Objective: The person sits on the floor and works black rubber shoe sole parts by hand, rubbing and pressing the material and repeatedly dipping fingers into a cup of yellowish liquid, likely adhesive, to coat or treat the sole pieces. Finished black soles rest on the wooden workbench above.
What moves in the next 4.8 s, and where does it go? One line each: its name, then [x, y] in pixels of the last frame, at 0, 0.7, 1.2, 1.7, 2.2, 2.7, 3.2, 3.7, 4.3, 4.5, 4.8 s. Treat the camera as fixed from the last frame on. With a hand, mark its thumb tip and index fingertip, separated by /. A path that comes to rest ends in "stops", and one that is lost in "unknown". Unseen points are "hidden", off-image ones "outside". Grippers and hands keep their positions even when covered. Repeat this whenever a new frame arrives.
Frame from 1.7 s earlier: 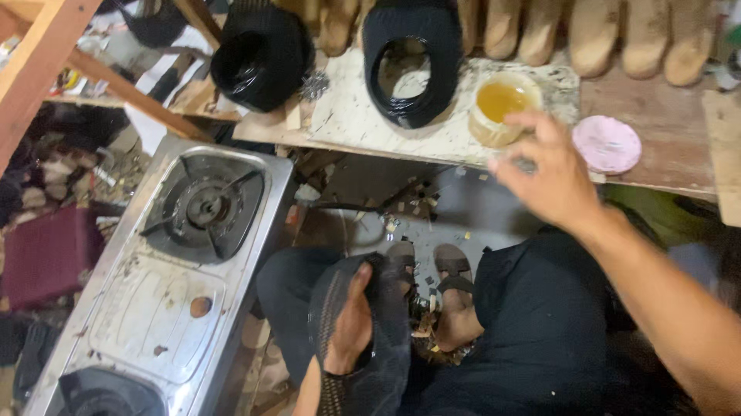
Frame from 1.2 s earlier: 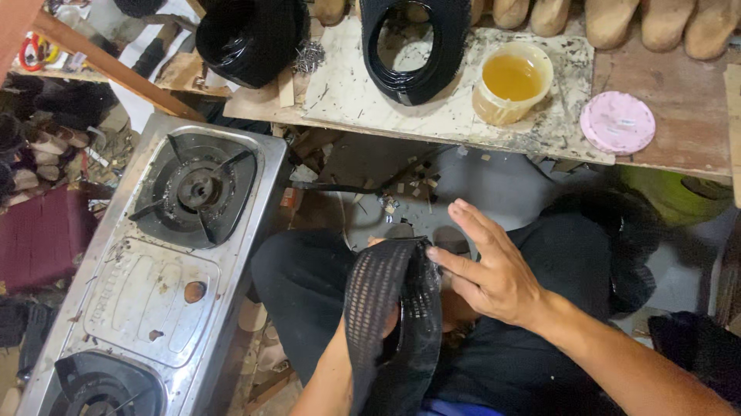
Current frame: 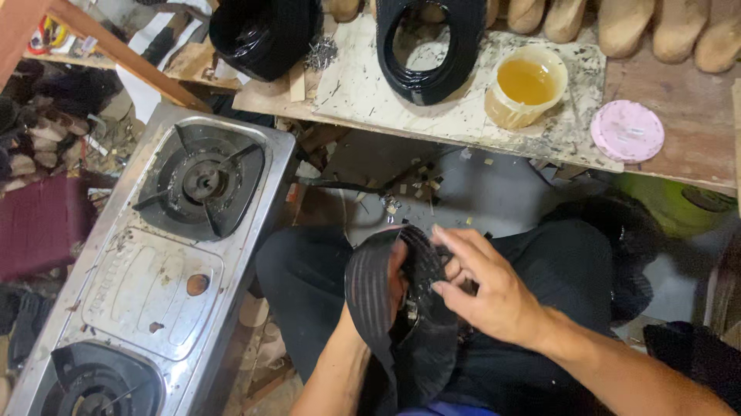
black mesh shoe upper: [403, 310] [376, 318] [407, 320] [397, 313] [366, 320] [365, 324] [386, 309] [389, 318] [366, 313] [385, 307] [376, 330]
left hand: [405, 257]/[403, 238] [380, 255]/[397, 252] [399, 269]/[416, 265] [387, 264]/[400, 257] [393, 278]/[406, 284] [389, 287]/[409, 277] [411, 270]/[425, 270] [410, 273]/[426, 268] [380, 256]/[398, 246] [407, 277]/[420, 272] [402, 294]/[409, 308]
right hand: [439, 290]/[431, 233] [511, 128]/[523, 124] [461, 271]/[440, 249] [461, 279]/[440, 269] [468, 233]/[462, 199] [517, 118]/[532, 92] [460, 299]/[440, 273] [474, 292]/[449, 279] [453, 306]/[440, 270] [453, 296]/[438, 247] [504, 142]/[509, 110]

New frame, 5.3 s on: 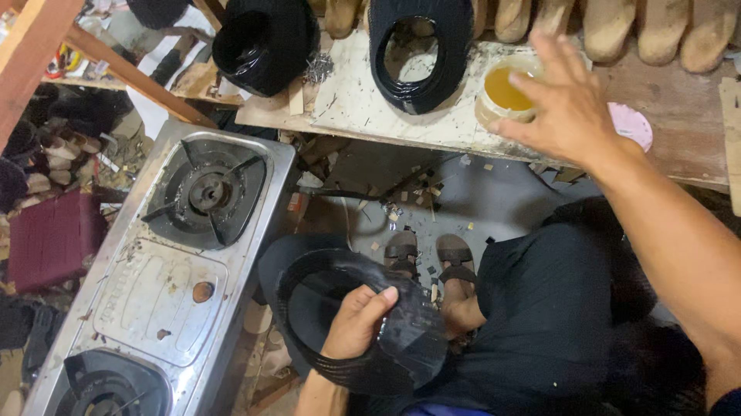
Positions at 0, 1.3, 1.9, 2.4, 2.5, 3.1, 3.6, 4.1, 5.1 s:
black mesh shoe upper: [364, 324] [372, 322] [367, 316] [343, 321] [358, 337] [381, 329] [370, 325] [377, 329] [385, 325]
left hand: [391, 291]/[398, 303] [404, 296]/[422, 296] [392, 278]/[411, 278] [365, 271]/[386, 267] [373, 279]/[389, 266] [378, 281]/[392, 278] [378, 279]/[396, 269] [405, 295]/[424, 287] [407, 286]/[425, 279]
right hand: [492, 131]/[505, 84] [463, 310]/[437, 300] [453, 298]/[437, 292] [461, 302]/[444, 282] [454, 309]/[443, 269] [488, 130]/[500, 96] [498, 147]/[508, 139] [460, 278]/[430, 260] [461, 267]/[435, 247]

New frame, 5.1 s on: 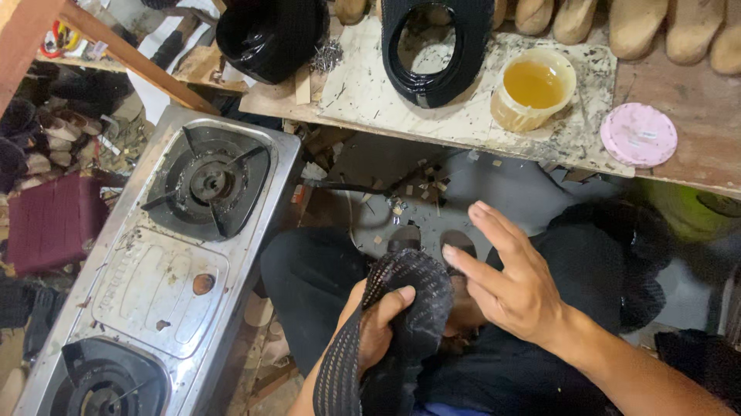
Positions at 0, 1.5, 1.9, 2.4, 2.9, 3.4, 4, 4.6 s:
black mesh shoe upper: [388, 329] [401, 319] [398, 320] [394, 322] [401, 317] stops
left hand: [412, 290]/[431, 283] [400, 275]/[406, 290] [393, 276]/[406, 285] [392, 280]/[406, 282] [403, 276]/[417, 279] [414, 279]/[426, 272] [409, 280]/[423, 277] [410, 282]/[424, 284]
right hand: [469, 272]/[443, 252] [455, 276]/[448, 222] [512, 148]/[531, 107] [517, 118]/[543, 89] [501, 206]/[500, 186] [470, 282]/[464, 246] [455, 292]/[452, 258] [455, 295]/[451, 261]

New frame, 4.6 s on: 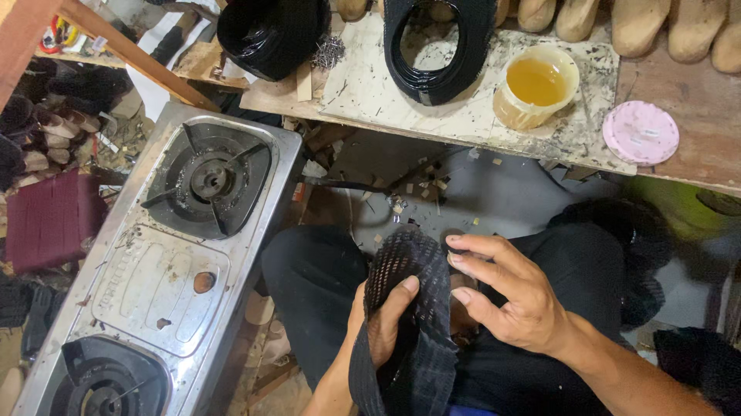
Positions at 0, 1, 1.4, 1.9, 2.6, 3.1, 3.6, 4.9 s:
black mesh shoe upper: [404, 320] [403, 324] [404, 326] [404, 330] [404, 333] [403, 316] [402, 313] [409, 284]
left hand: [412, 280]/[426, 282] [414, 283]/[426, 284] [416, 286]/[426, 292] [419, 289]/[431, 290] [416, 297]/[429, 287] [410, 269]/[414, 278] [410, 264]/[408, 279] [425, 243]/[438, 278]
right hand: [458, 293]/[454, 258] [460, 295]/[454, 262] [461, 294]/[452, 262] [460, 295]/[448, 266] [465, 282]/[451, 263] [476, 275]/[451, 258] [475, 257]/[456, 233] [532, 127]/[547, 120]

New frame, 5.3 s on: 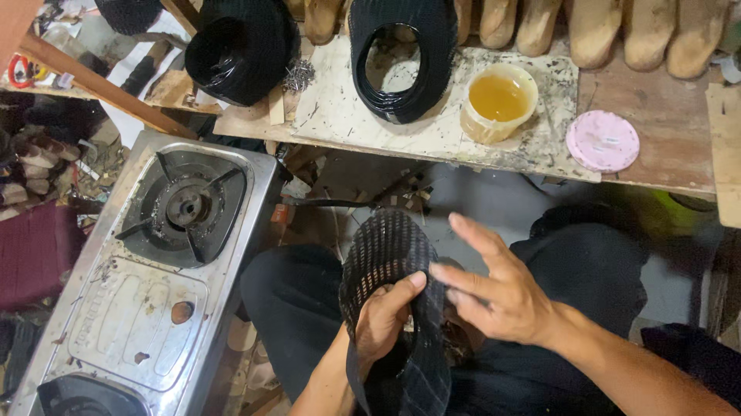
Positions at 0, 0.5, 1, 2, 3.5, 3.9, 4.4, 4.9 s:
black mesh shoe upper: [394, 310] [395, 330] [403, 331] [380, 317] [394, 314] [408, 320] [349, 329] [338, 317]
left hand: [418, 278]/[441, 283] [425, 305]/[443, 305] [419, 288]/[425, 291] [398, 283]/[405, 294] [407, 275]/[417, 278] [412, 284]/[416, 282] [390, 294]/[395, 296] [387, 281]/[397, 288]
right hand: [452, 292]/[433, 265] [471, 298]/[451, 287] [467, 305]/[445, 298] [476, 174]/[480, 135] [456, 308]/[432, 308] [438, 311]/[443, 243] [489, 142]/[503, 116] [442, 303]/[427, 271]

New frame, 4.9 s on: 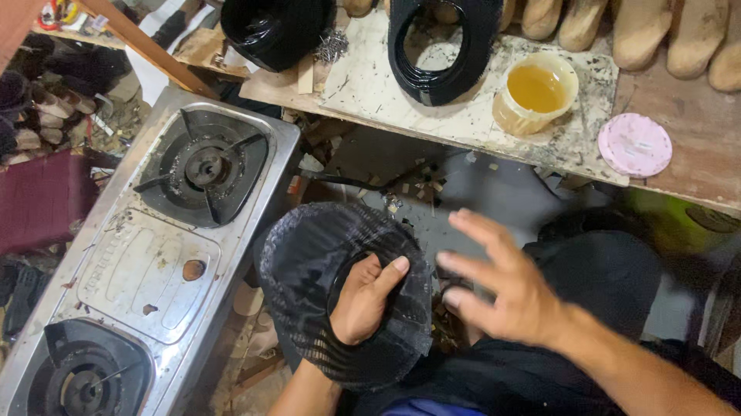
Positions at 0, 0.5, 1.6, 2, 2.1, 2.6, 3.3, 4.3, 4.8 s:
black mesh shoe upper: [347, 296] [371, 290] [405, 301] [379, 313] [382, 311] [384, 313] [411, 314] [390, 311] [394, 314]
left hand: [400, 266]/[409, 274] [414, 265]/[424, 266] [419, 281]/[428, 279] [418, 289]/[425, 289] [417, 290]/[425, 291] [403, 289]/[416, 291] [422, 276]/[434, 266] [428, 289]/[443, 280] [416, 280]/[431, 281]
right hand: [455, 293]/[445, 259] [468, 313]/[448, 292] [457, 330]/[439, 324] [500, 240]/[488, 221] [515, 189]/[512, 167] [512, 118]/[536, 97] [468, 319]/[449, 309] [468, 296]/[450, 296] [460, 332]/[440, 324]

